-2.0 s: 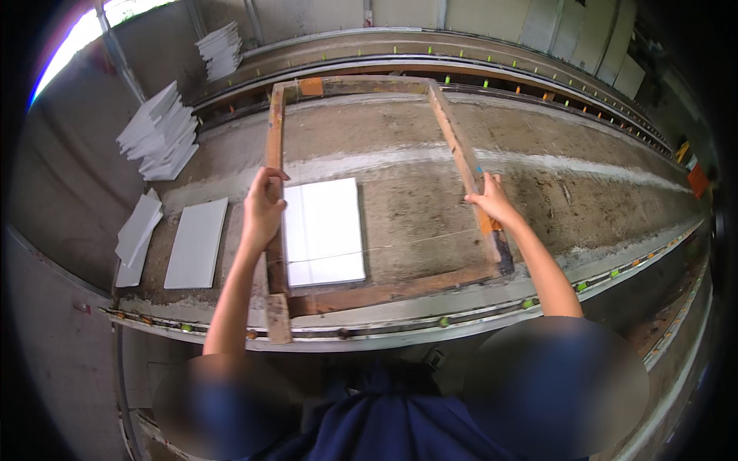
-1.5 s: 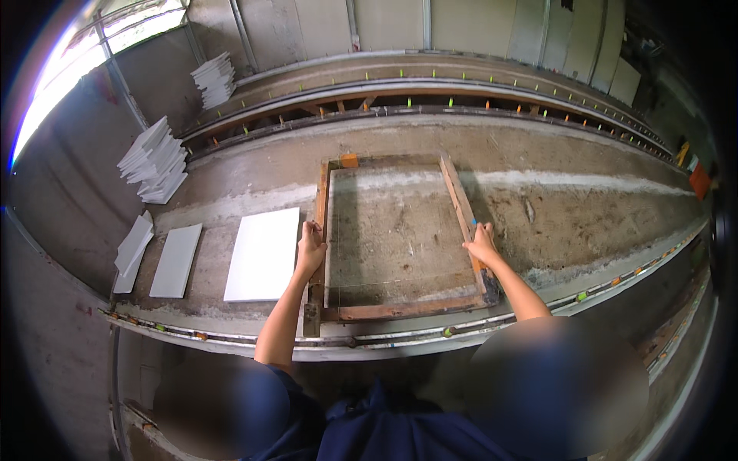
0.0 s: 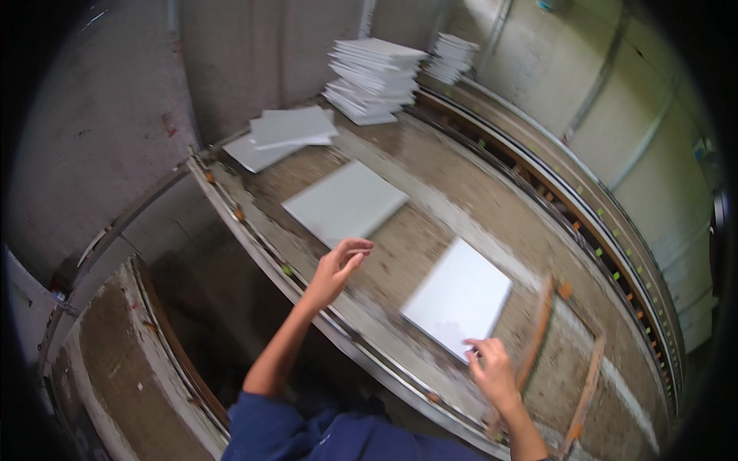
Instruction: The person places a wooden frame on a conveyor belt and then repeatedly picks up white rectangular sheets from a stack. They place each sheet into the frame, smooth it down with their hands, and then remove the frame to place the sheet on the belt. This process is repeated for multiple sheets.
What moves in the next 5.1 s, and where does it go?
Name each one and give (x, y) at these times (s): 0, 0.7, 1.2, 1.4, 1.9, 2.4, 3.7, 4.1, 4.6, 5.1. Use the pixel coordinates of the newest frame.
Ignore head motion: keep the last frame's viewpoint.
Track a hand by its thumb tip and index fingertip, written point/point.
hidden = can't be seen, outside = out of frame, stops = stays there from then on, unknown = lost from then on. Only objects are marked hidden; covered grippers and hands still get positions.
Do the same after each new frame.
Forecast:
white rectangular sheet: (295, 126) (295, 126) (292, 134) (292, 132) (334, 138) (496, 345) (546, 372) (543, 373) stops
left hand: (361, 256)/(367, 246) (236, 180)/(241, 177) (266, 155)/(265, 147) (263, 149)/(260, 141) (275, 131)/(289, 134) (460, 308)/(464, 293) (526, 360)/(533, 346) (523, 361)/(526, 347) (521, 366)/(525, 353) (518, 364)/(519, 359)
right hand: (473, 350)/(472, 338) (305, 184)/(299, 185) (283, 153)/(304, 161) (287, 150)/(312, 156) (327, 185)/(374, 178) (484, 416)/(513, 401) (564, 391)/(569, 385) (560, 390)/(565, 383) (557, 390)/(563, 383) (554, 387)/(564, 382)

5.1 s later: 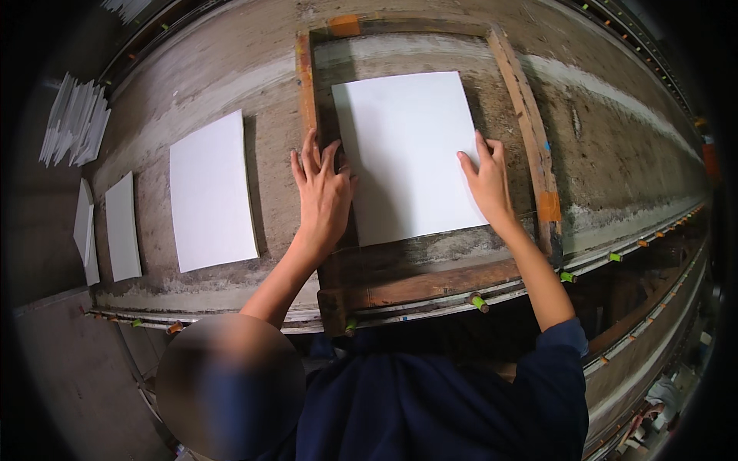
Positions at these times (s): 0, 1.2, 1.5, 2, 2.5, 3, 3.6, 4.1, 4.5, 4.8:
wooden frame: (429, 148) (429, 148) (429, 148) (429, 148) (429, 148) (429, 148) (429, 148) (429, 148) (427, 143) (433, 122)
left hand: (351, 180)/(344, 173) (409, 192)/(377, 145) (385, 101)/(347, 71) (388, 91)/(336, 70) (412, 168)/(382, 125) (429, 206)/(410, 155) (386, 121)/(341, 90) (388, 133)/(353, 93) (325, 165)/(279, 126) (316, 127)/(274, 82)
right hand: (460, 156)/(479, 134) (415, 185)/(407, 147) (399, 92)/(392, 66) (413, 58)/(429, 32) (427, 142)/(444, 105) (427, 188)/(425, 149) (390, 109)/(381, 74) (397, 118)/(391, 86) (511, 135)/(538, 109) (529, 114)/(545, 100)

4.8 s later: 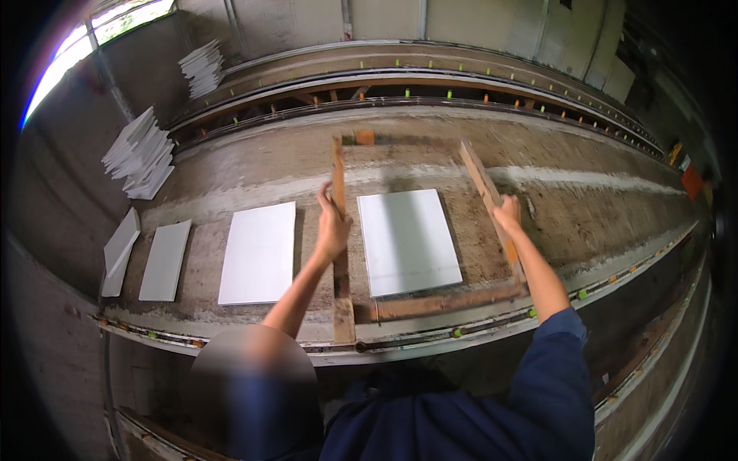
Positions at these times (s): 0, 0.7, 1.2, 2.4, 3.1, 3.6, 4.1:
wooden frame: (417, 219) (508, 211) (510, 217) (526, 227) (529, 214) stops
left hand: (345, 218)/(326, 182) (461, 215)/(449, 196) (458, 219)/(450, 202) (487, 231)/(485, 220) (372, 306)/(362, 292) (235, 351)/(228, 344) (184, 344)/(181, 338)
right hand: (489, 210)/(501, 197) (548, 201)/(556, 190) (545, 210)/(552, 197) (564, 219)/(572, 205) (499, 279)/(492, 263) (316, 325)/(306, 316) (259, 311)/(251, 308)

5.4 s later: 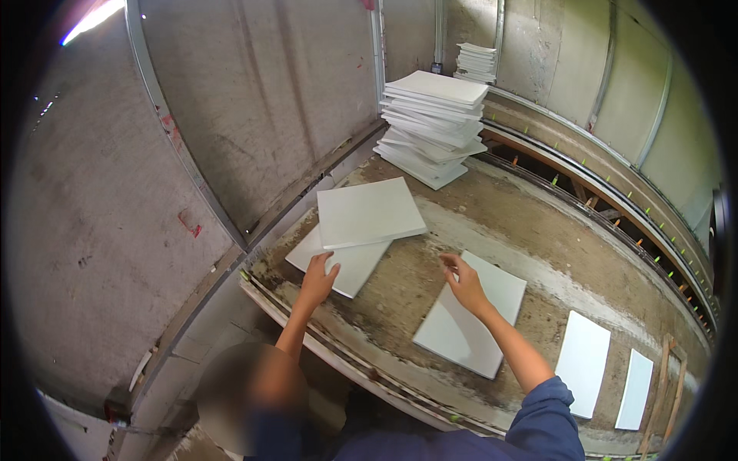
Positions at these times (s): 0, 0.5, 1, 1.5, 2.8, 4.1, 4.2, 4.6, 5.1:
white rectangular sheet: (369, 212) (372, 211) (377, 208) (600, 286) (663, 418) (661, 403) (660, 403) stops
left hand: (337, 264)/(331, 253) (343, 242)/(332, 233) (339, 223)/(332, 217) (535, 313)/(522, 268) (645, 406)/(660, 385) (651, 404)/(652, 399) (651, 405)/(651, 400) stops
right hand: (445, 272)/(444, 257) (412, 237)/(429, 217) (422, 226)/(439, 215) (632, 343)/(642, 335) unknown

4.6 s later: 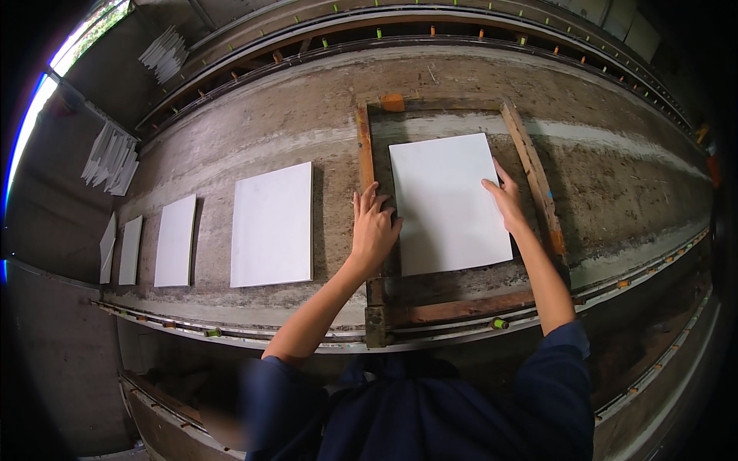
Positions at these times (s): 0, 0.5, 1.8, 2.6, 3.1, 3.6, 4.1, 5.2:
left hand: (399, 220)/(392, 212) (395, 225)/(392, 216) (444, 227)/(421, 167) (449, 183)/(424, 144) (464, 275)/(452, 212) (443, 281)/(428, 220) (441, 193)/(409, 151) (370, 201)/(354, 164)
right hand: (483, 182)/(491, 161) (478, 183)/(489, 162) (444, 199)/(440, 171) (455, 151)/(463, 132) (458, 230)/(456, 204) (455, 268)/(472, 222) (451, 177)/(467, 147) (527, 201)/(547, 179)

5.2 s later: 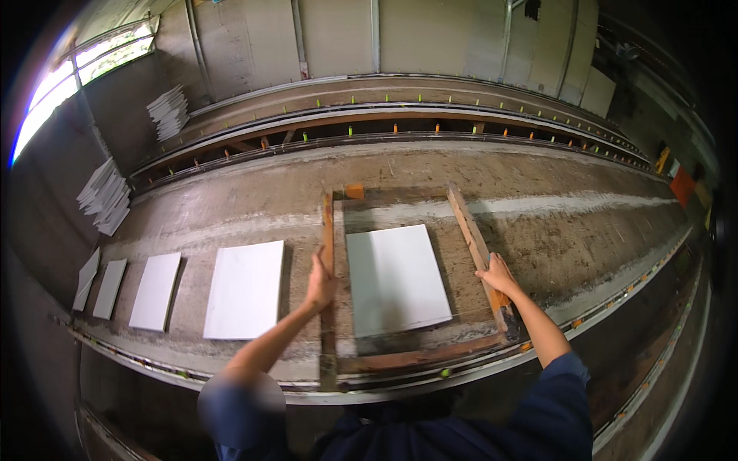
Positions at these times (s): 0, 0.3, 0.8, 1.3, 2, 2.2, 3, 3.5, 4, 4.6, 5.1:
wooden frame: (406, 272) (454, 250) (509, 256) (519, 263) (526, 266) (525, 264) (530, 267) (528, 265) (526, 253) stops
left hand: (331, 277)/(319, 245) (376, 243)/(368, 200) (449, 258)/(446, 226) (462, 269)/(461, 245) (463, 277)/(462, 258) (472, 275)/(467, 253) (475, 287)/(478, 264) (483, 282)/(480, 268) (444, 316)/(437, 297) (287, 359)/(281, 346) (258, 377)/(253, 367)
right hand: (473, 273)/(492, 251) (510, 253)/(522, 235) (546, 254)/(555, 237) (558, 256)/(564, 242) (573, 279)/(578, 260) (575, 276)/(581, 260) (579, 273)/(584, 261) (574, 274)/(581, 261) (545, 287)/(549, 270) (352, 360)/(341, 343) (326, 366)/(316, 350)

